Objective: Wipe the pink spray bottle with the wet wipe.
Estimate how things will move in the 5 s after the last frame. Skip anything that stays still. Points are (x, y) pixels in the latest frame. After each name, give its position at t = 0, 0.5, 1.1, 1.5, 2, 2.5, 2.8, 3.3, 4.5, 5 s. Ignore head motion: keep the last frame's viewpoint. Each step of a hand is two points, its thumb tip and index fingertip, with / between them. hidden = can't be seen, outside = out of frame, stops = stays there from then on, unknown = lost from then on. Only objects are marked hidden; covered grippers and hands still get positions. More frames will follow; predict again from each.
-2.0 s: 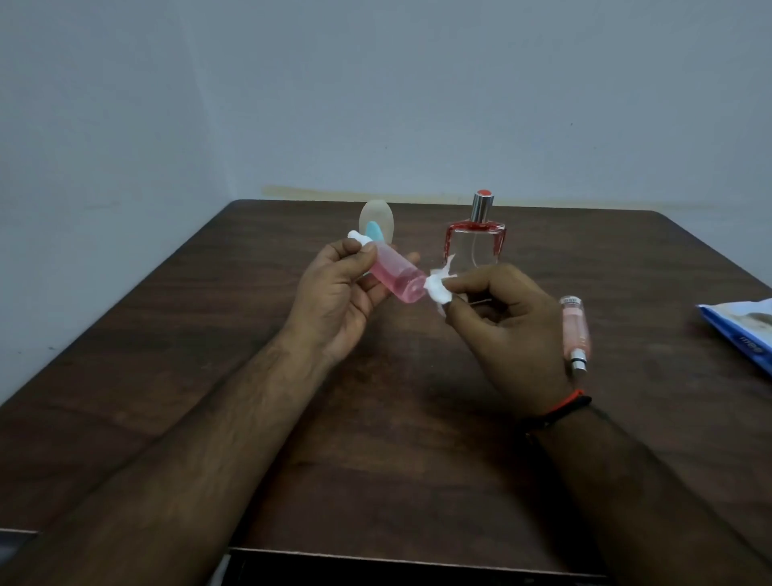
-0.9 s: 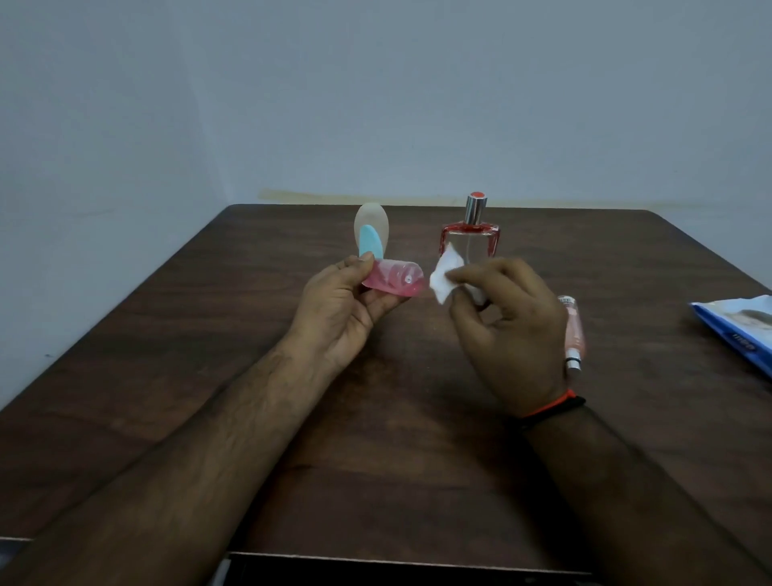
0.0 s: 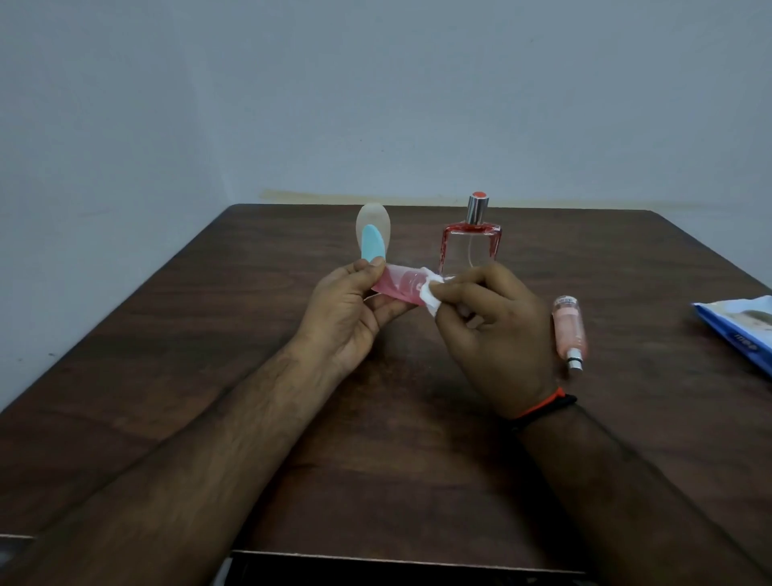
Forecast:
pink spray bottle with white nozzle: (397, 282) (399, 282) (424, 292) (430, 306) (427, 306) (432, 300) (455, 294) (546, 263) (562, 247) (562, 247)
white wet wipe: (431, 291) (424, 291) (440, 293) (437, 271) (447, 272) (440, 274) (491, 273) (637, 293) (594, 326) (579, 317)
peach mist bottle with silver top: (569, 331) (569, 331) (569, 331) (569, 331) (569, 331) (569, 331) (569, 331) (569, 331) (564, 302) (579, 264)
left hand: (383, 264)/(391, 262) (388, 261)/(390, 263) (430, 288)/(398, 246) (456, 308)/(428, 268) (455, 314)/(425, 265) (453, 306)/(416, 263) (477, 307)/(449, 251) (566, 271)/(549, 229) (570, 244)/(548, 229) (560, 281)/(562, 253)
right hand: (439, 294)/(438, 286) (439, 291)/(436, 278) (449, 285)/(446, 274) (464, 276)/(464, 258) (474, 268)/(464, 251) (459, 287)/(460, 269) (506, 277)/(508, 260) (656, 286)/(641, 257) (570, 313)/(566, 287) (569, 283)/(567, 273)

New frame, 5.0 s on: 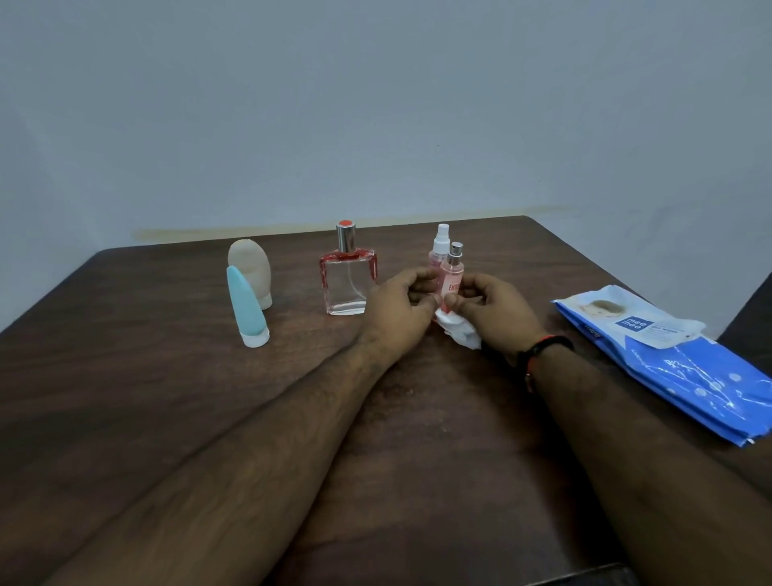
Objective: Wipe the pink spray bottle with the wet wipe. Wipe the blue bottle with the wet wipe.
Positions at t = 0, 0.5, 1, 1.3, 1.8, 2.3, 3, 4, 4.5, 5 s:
white wet wipe: (460, 329) (461, 334) (477, 339) (413, 341) (286, 304) (284, 258) (266, 295) (231, 290) (240, 283) (224, 318)
left hand: (436, 297)/(435, 270) (441, 303)/(436, 283) (441, 308)/(424, 279) (388, 330)/(380, 297) (251, 326)/(199, 287) (288, 318)/(247, 287) (298, 334)/(256, 283) (249, 321)/(252, 267) (260, 330)/(262, 269) (267, 343)/(258, 265)
right hand: (445, 298)/(445, 287) (443, 302)/(443, 284) (462, 304)/(471, 285) (417, 318)/(412, 310) (299, 309)/(294, 286) (310, 262)/(293, 235) (296, 291)/(277, 283) (263, 304)/(235, 287) (272, 288)/(256, 278) (260, 321)/(243, 314)

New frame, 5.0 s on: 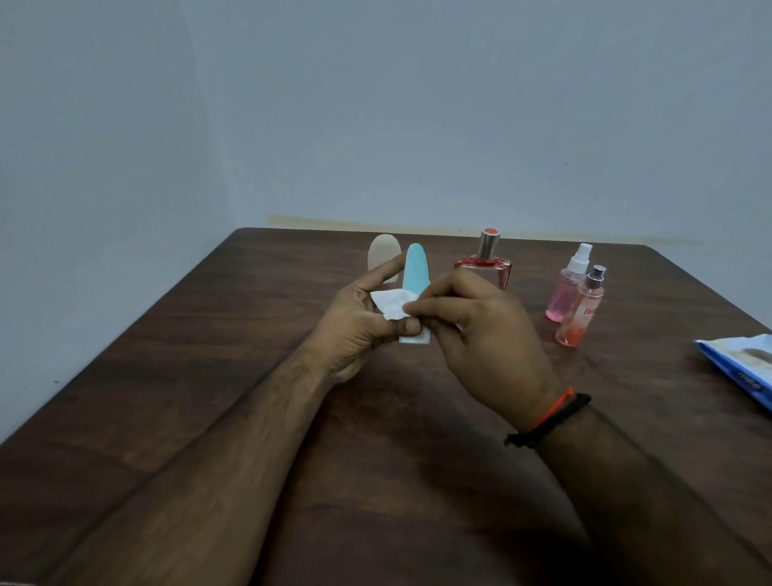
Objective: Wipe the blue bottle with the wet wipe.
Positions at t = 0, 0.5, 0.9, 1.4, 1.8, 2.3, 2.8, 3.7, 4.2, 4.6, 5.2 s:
white wet wipe: (394, 303) (416, 244) (426, 295) (409, 305) (417, 254) (395, 293) (401, 294) (397, 238) (413, 253) (386, 309) (413, 240)
blue squeeze bottle: (416, 291) (422, 293) (411, 275) (406, 273) (407, 272) (396, 268) (403, 262) (405, 283) (400, 278) (400, 270) (419, 288)
left hand: (422, 333)/(416, 260) (427, 320)/(426, 269) (412, 294)/(413, 252) (405, 282)/(409, 251) (402, 284)/(411, 254) (395, 291)/(394, 256) (400, 289)/(404, 252) (394, 263)/(424, 257) (379, 260)/(419, 259) (383, 275)/(416, 265) (405, 276)/(417, 268)
right hand: (426, 311)/(411, 303) (444, 257)/(430, 245) (443, 311)/(434, 296) (425, 321)/(417, 307) (434, 273)/(427, 257) (424, 293)/(410, 286) (431, 301)/(419, 289) (423, 254)/(409, 239) (444, 271)/(429, 256) (407, 317)/(394, 308) (436, 261)/(424, 246)

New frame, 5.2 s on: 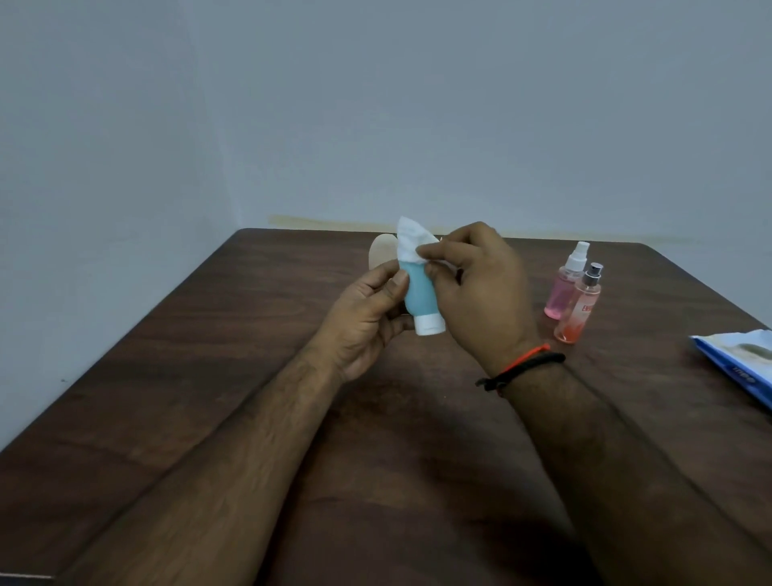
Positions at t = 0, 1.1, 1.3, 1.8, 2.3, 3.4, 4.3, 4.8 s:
white wet wipe: (414, 239) (446, 255) (413, 248) (426, 313) (410, 289) (436, 257) (435, 264) (417, 299)
blue squeeze bottle: (420, 286) (423, 289) (426, 295) (404, 276) (408, 278) (423, 292) (429, 298) (398, 261)
left hand: (406, 275)/(418, 267) (407, 282)/(421, 269) (413, 285)/(427, 271) (386, 273)/(396, 262) (400, 281)/(405, 265) (417, 289)/(424, 263) (418, 295)/(429, 274) (387, 263)/(397, 255)
right hand: (436, 260)/(425, 245) (468, 275)/(455, 259) (444, 259)/(427, 248) (431, 330)/(427, 322) (434, 296)/(426, 290) (456, 268)/(452, 253) (467, 268)/(453, 258) (436, 308)/(432, 300)

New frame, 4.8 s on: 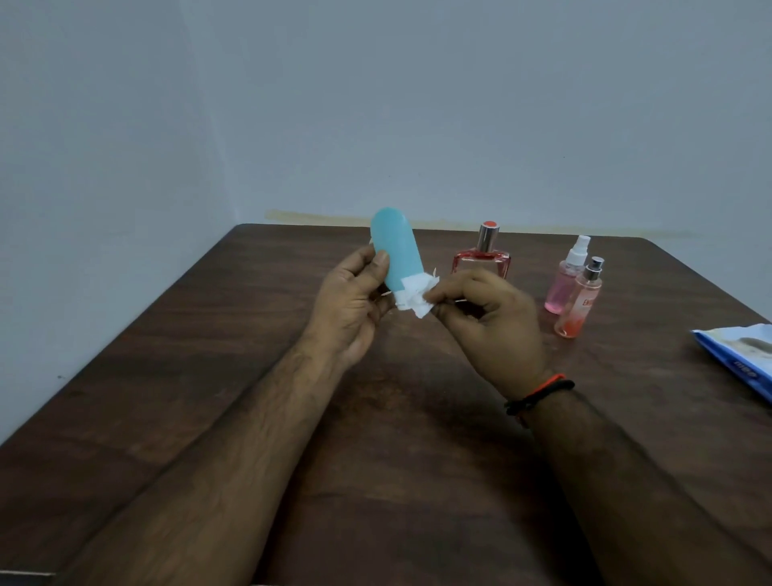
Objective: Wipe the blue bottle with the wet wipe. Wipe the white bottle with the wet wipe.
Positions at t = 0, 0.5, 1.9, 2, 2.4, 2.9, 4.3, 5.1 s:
white wet wipe: (416, 294) (415, 297) (431, 307) (424, 303) (419, 305) (453, 320) (454, 324) (446, 297)
blue squeeze bottle: (397, 255) (397, 259) (396, 290) (401, 287) (413, 276) (416, 286) (406, 289) (406, 289)
white squeeze bottle: (389, 245) (389, 245) (389, 245) (389, 245) (389, 245) (389, 245) (389, 245) (348, 233)
left hand: (386, 257)/(396, 249) (408, 260)/(385, 231) (389, 267)/(390, 272) (392, 269)/(389, 260) (396, 268)/(399, 239) (426, 295)/(387, 243) (370, 246)/(349, 232) (349, 238)/(328, 214)
right hand: (435, 302)/(431, 294) (439, 299)/(427, 290) (448, 301)/(439, 296) (437, 303)/(428, 298) (441, 303)/(426, 301) (466, 308)/(450, 306) (470, 314)/(452, 310) (464, 294)/(450, 284)

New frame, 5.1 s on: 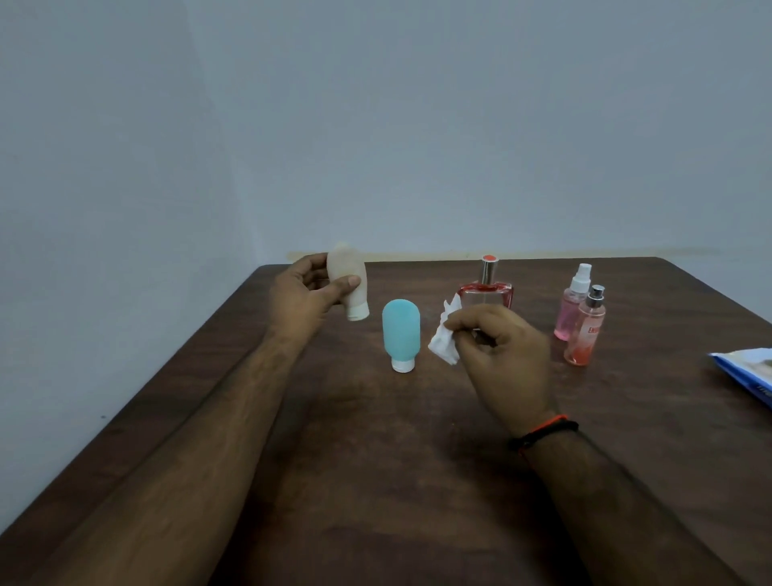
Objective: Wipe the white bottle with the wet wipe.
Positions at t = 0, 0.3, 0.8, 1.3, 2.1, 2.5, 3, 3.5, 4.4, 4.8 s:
white wet wipe: (446, 332) (409, 319) (416, 336) (422, 324) (425, 332) (440, 371) (449, 362) (417, 331) (420, 331) (429, 364)
white squeeze bottle: (349, 280) (364, 323) (412, 363) (422, 374) (414, 368) (415, 367) (423, 377) (413, 383) (412, 376) (401, 364)
left hand: (355, 280)/(336, 258) (371, 325)/(355, 288) (400, 360)/(400, 325) (409, 366)/(412, 329) (403, 363)/(406, 328) (404, 361)/(401, 328) (419, 378)/(412, 332) (424, 381)/(411, 333) (410, 369)/(401, 331) (402, 361)/(391, 324)
right hand: (464, 329)/(450, 320) (434, 324)/(421, 313) (426, 361)/(417, 350) (442, 334)/(430, 318) (444, 342)/(430, 323) (452, 371)/(443, 359) (453, 363)/(449, 341) (439, 338)/(427, 328) (442, 332)/(428, 321) (446, 369)/(436, 358)

